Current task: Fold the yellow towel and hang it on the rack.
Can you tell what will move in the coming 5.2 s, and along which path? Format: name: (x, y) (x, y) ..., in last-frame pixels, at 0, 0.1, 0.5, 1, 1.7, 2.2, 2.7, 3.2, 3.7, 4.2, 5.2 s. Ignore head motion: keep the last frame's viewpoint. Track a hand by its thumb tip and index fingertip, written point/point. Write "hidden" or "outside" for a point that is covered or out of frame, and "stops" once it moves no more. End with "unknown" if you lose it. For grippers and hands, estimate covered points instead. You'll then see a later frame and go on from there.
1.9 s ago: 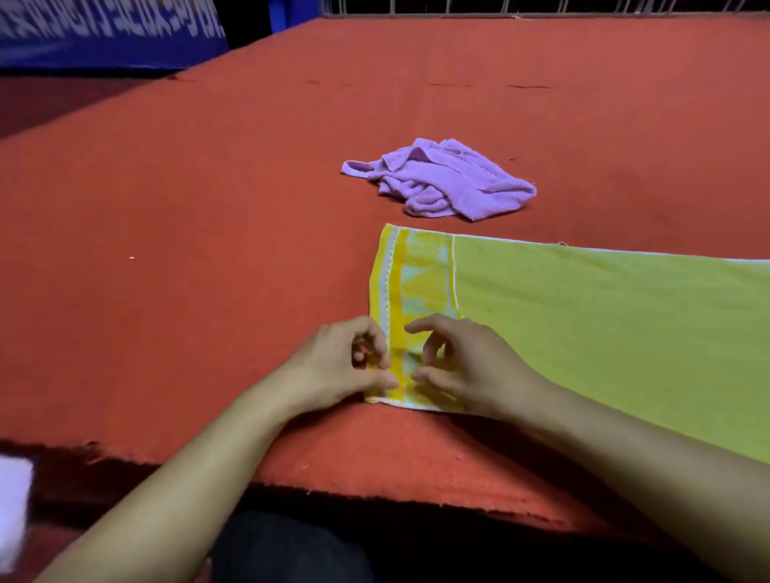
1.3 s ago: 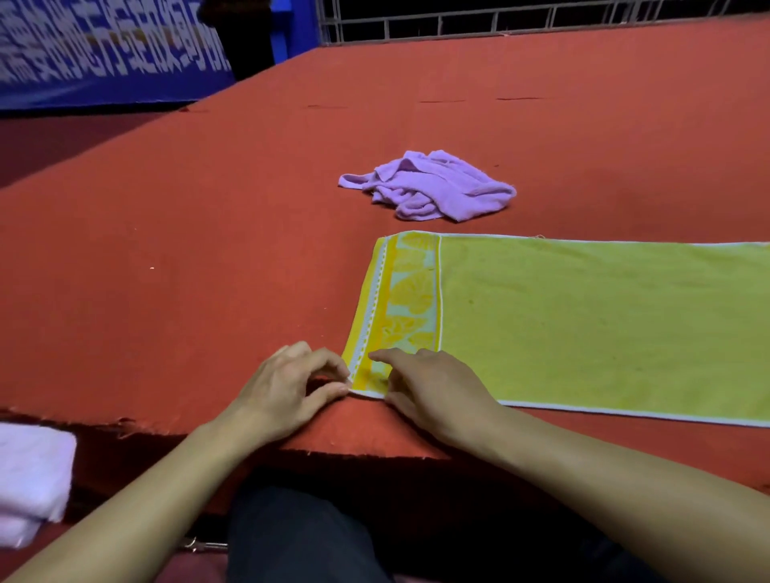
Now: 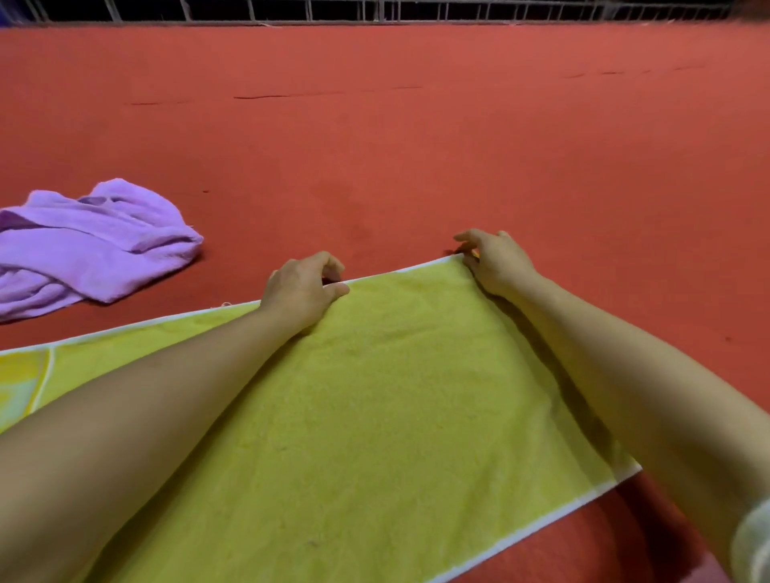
yellow towel with white trim and lemon print: (301, 433) (303, 434) (279, 445) (244, 487) (261, 499) (199, 528) (269, 516) (229, 481) (110, 572) outside outside
left hand: (347, 283)/(341, 271) (350, 284)/(341, 271) (351, 292)/(345, 261) (430, 441)/(434, 404) (451, 546)/(462, 500) (379, 551)/(402, 497) outside outside outside outside outside
right hand: (469, 254)/(457, 238) (469, 251)/(458, 230) (511, 263)/(503, 227) (625, 385)/(616, 331) (667, 455)/(638, 407) (619, 434)/(586, 390) (76, 518)/(29, 488) outside/(32, 384) outside outside outside

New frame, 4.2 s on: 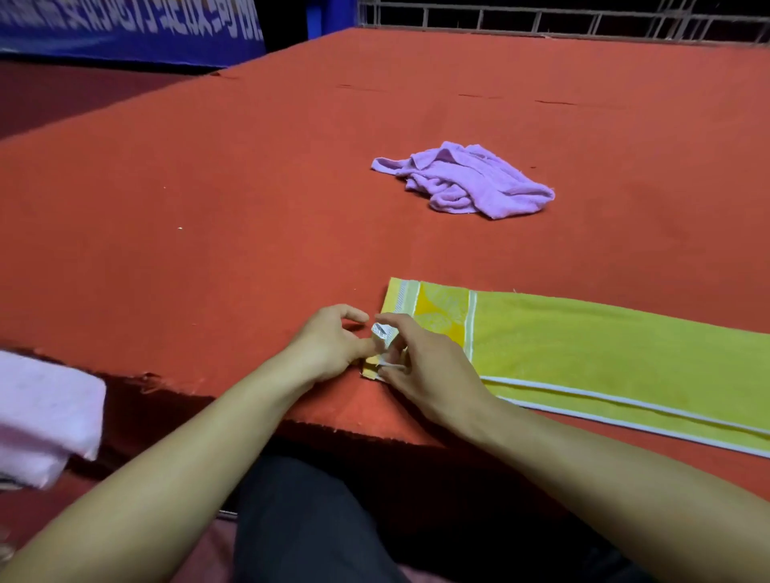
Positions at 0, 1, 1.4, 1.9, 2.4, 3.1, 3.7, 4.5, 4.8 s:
yellow towel with white trim and lemon print: (602, 355) (621, 364) (623, 360) (649, 364) (651, 373) (603, 361) (626, 364) (641, 390) (633, 391)
left hand: (386, 344)/(371, 321) (379, 381)/(370, 364) (560, 383)/(565, 369) (601, 392)/(605, 370) (596, 430)/(597, 409) outside outside (757, 347)/(734, 332) (757, 345)/(729, 328)
right hand: (381, 369)/(370, 315) (467, 388)/(459, 343) (636, 412)/(634, 374) (736, 427)/(731, 391) (749, 459)/(746, 421) outside outside outside outside

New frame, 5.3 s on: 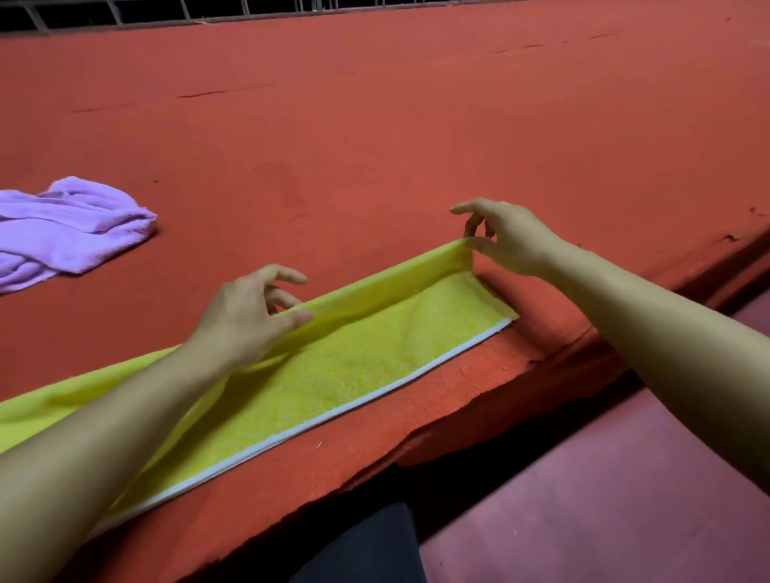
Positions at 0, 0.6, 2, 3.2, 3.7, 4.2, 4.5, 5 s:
yellow towel with white trim and lemon print: (259, 391) (194, 434) (188, 455) (96, 499) (147, 465) (195, 441) (158, 462) (142, 472)
left hand: (311, 315)/(303, 288) (348, 401)/(346, 375) outside outside outside outside outside outside
right hand: (471, 242)/(453, 213) (513, 317)/(495, 284) outside outside outside outside outside outside

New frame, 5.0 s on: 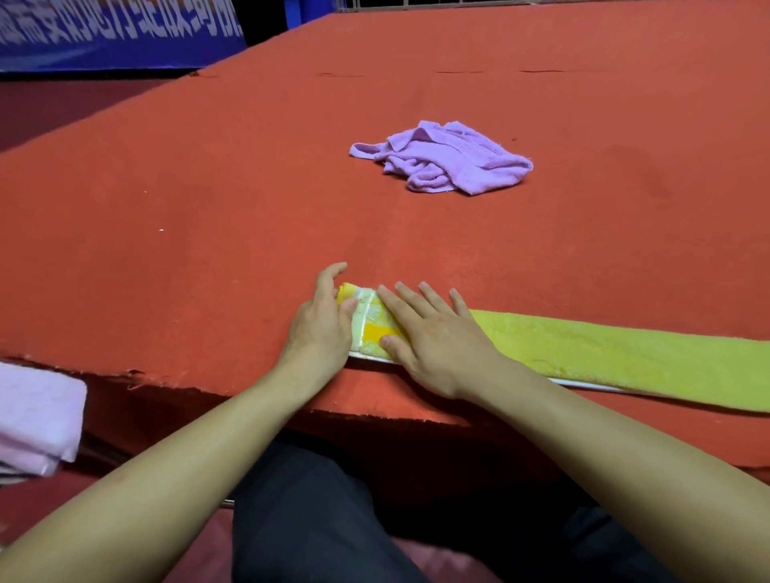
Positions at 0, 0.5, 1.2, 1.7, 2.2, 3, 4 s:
yellow towel with white trim and lemon print: (596, 355) (603, 355) (583, 353) (538, 333) (557, 335) (587, 346) (607, 343)
left hand: (349, 297)/(342, 263) (415, 332)/(418, 292) (558, 360)/(562, 313) (676, 382)/(689, 328) outside outside outside
right hand: (384, 336)/(381, 283) (435, 332)/(431, 287) (628, 346)/(618, 305) (740, 340)/(726, 303) outside outside outside

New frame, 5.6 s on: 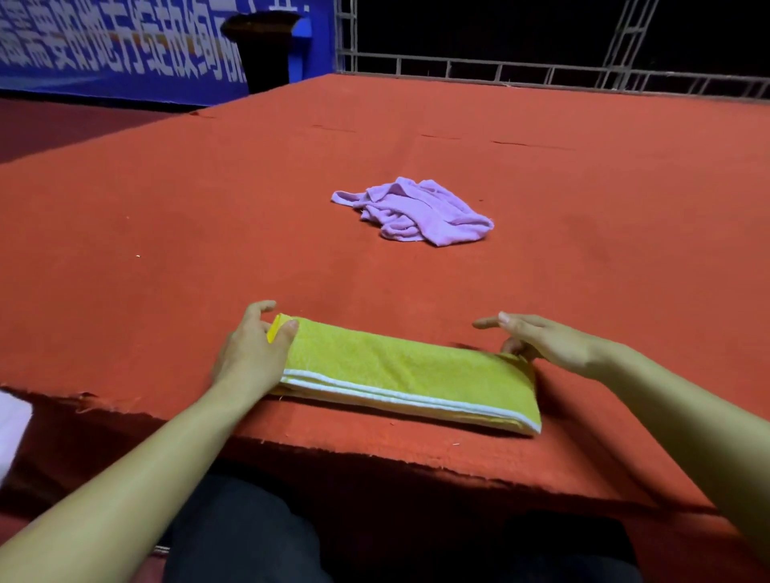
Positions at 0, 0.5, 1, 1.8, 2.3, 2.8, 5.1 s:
yellow towel with white trim and lemon print: (403, 373) (412, 376) (408, 377) (416, 378) (384, 359) (390, 359) hidden
left hand: (291, 320)/(273, 305) (305, 324)/(284, 308) (296, 319)/(292, 296) (360, 355)/(365, 318) (539, 381)/(534, 349) (540, 385)/(533, 341) unknown

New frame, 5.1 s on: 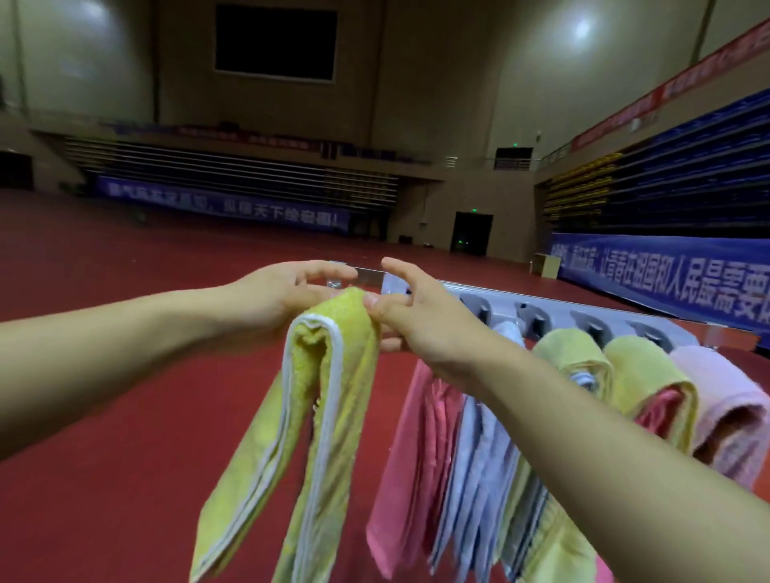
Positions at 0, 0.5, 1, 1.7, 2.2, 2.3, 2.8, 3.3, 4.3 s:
yellow towel with white trim and lemon print: (313, 421) (413, 449) (411, 418) (445, 407) (442, 409) (442, 416) (437, 430) (457, 447) hidden
right hand: (363, 301)/(378, 260) (438, 322)/(440, 278) (471, 298)/(477, 271) (455, 287)/(474, 244) (477, 308)/(478, 262) (471, 301)/(481, 260) (512, 293)/(462, 303) (509, 341)/(497, 299) unknown

